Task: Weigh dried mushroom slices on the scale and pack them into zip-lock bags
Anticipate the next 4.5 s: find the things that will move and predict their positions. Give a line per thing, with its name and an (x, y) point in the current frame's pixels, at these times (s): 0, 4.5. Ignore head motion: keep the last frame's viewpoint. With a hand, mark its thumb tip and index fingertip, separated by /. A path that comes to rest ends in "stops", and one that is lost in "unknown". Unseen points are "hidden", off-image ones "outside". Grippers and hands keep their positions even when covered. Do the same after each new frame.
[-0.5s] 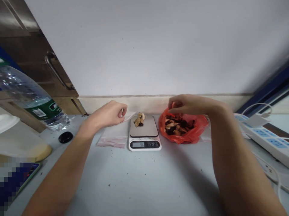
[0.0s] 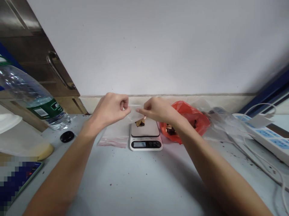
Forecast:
right hand: (138, 112)/(146, 119) (155, 110)/(152, 110)

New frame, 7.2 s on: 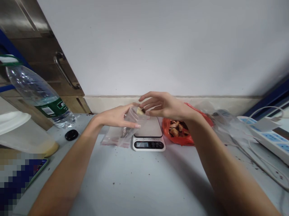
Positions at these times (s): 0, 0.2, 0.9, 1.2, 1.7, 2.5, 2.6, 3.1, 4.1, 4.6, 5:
clear zip-lock bag: (129, 124) (133, 121) (143, 110) (147, 114) (145, 117) (145, 119) (145, 118) (148, 115) (236, 126) (237, 122) (237, 122)
handful of dried mushroom slices: (130, 126) (127, 130) (139, 124) (145, 129) (142, 130) (143, 132) (142, 131) (142, 126) hidden hidden hidden
left hand: (142, 127)/(144, 108) (141, 125)/(145, 107) (142, 102)/(138, 103) (143, 97)/(138, 100) (148, 101)/(143, 105) (142, 102)/(139, 109) (141, 102)/(137, 108) (143, 100)/(141, 105) (195, 127)/(192, 132) (173, 127)/(172, 130) (157, 123)/(158, 125)
right hand: (147, 114)/(139, 105) (152, 108)/(143, 106) (153, 97)/(162, 98) (157, 98)/(165, 97) (151, 105)/(152, 102) (150, 107)/(155, 110) (153, 106)/(157, 109) (162, 106)/(164, 107) (221, 122)/(211, 114) (175, 134)/(175, 124) unknown

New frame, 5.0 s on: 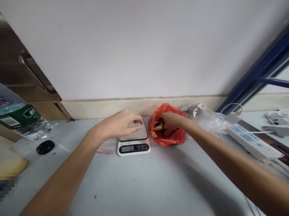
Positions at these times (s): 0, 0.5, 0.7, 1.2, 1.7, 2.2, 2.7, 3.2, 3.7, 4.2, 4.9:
handful of dried mushroom slices: hidden hidden hidden (166, 122) (143, 112) (129, 125) (131, 126) (131, 132) stops
pale mushroom pieces: hidden hidden hidden hidden (145, 110) (131, 121) (132, 122) (136, 116) (139, 121) (129, 144) (133, 157)
dark mushroom slice: hidden hidden hidden hidden hidden hidden hidden hidden (139, 116) (142, 118) (146, 116)
left hand: (140, 126)/(142, 128) (135, 125)/(136, 126) (136, 126)/(137, 126) (134, 125)/(137, 128) (125, 127)/(128, 125) (121, 132)/(123, 125) (121, 132)/(123, 125) (121, 131)/(124, 123) (122, 133)/(124, 124) (122, 135)/(126, 125) (125, 163)/(126, 154)

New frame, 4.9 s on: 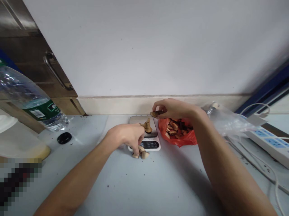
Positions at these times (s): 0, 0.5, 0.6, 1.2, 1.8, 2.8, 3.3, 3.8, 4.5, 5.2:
pale mushroom pieces: (143, 153) (140, 133) (140, 133) (140, 133) (140, 133) (140, 133) (140, 133) (140, 133) (141, 132) (139, 128)
left hand: (135, 158)/(136, 150) (138, 128)/(134, 128) (137, 125)/(132, 126) (126, 130)/(124, 131) (115, 138)/(119, 134) (112, 132)/(120, 135) (112, 132)/(120, 134) (115, 129)/(123, 127) (139, 142)/(136, 128) (116, 139)/(117, 132)
right hand: (158, 117)/(152, 115) (160, 117)/(154, 115) (159, 117)/(154, 115) (160, 118)/(155, 114) (162, 115)/(158, 114) unknown

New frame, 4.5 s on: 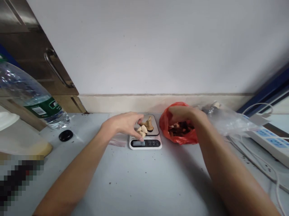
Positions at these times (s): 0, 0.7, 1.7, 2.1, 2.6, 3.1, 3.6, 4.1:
clear zip-lock bag: (116, 138) (116, 138) (115, 129) (113, 132) (111, 133) (111, 126) (131, 112) (127, 119)
pale dark-edged mushroom slice: hidden hidden (156, 149) (162, 160) (147, 128) stops
left hand: (141, 140)/(138, 126) (117, 137)/(119, 130) (116, 117)/(119, 118) (115, 123)/(119, 123) (115, 123)/(119, 123) (124, 112)/(122, 109) (144, 129)/(146, 92) (140, 127)/(139, 106)
right hand: (172, 125)/(171, 124) (153, 121)/(147, 122) (155, 129)/(152, 129) (162, 166)/(162, 160) (152, 123)/(151, 128) (133, 117)/(129, 118) (140, 110)/(137, 107) (139, 113)/(135, 108)

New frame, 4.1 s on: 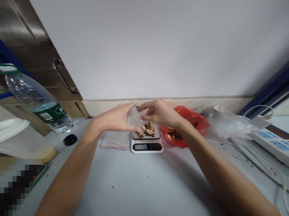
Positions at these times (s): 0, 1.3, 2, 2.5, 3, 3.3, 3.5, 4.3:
clear zip-lock bag: (129, 123) (119, 127) (122, 129) (124, 131) (125, 129) (128, 128) (126, 128) (121, 127)
handful of dried mushroom slices: (146, 130) (146, 130) (146, 128) (144, 123) (144, 119) (139, 120) (136, 117) (112, 136)
pale dark-edged mushroom slice: (149, 131) (149, 131) (149, 131) (149, 131) (149, 131) (149, 131) (149, 131) (148, 166)
left hand: (142, 131)/(141, 110) (122, 136)/(123, 121) (125, 137)/(126, 123) (128, 139)/(130, 125) (133, 138)/(134, 123) (137, 139)/(138, 119) (138, 134)/(139, 117) (129, 132)/(128, 118)
right hand: (140, 117)/(136, 112) (137, 138)/(137, 116) (145, 133)/(137, 124) (146, 133)/(139, 124) (153, 126)/(141, 120) (148, 126)/(131, 119) (142, 120)/(135, 110) (148, 175)/(145, 165)

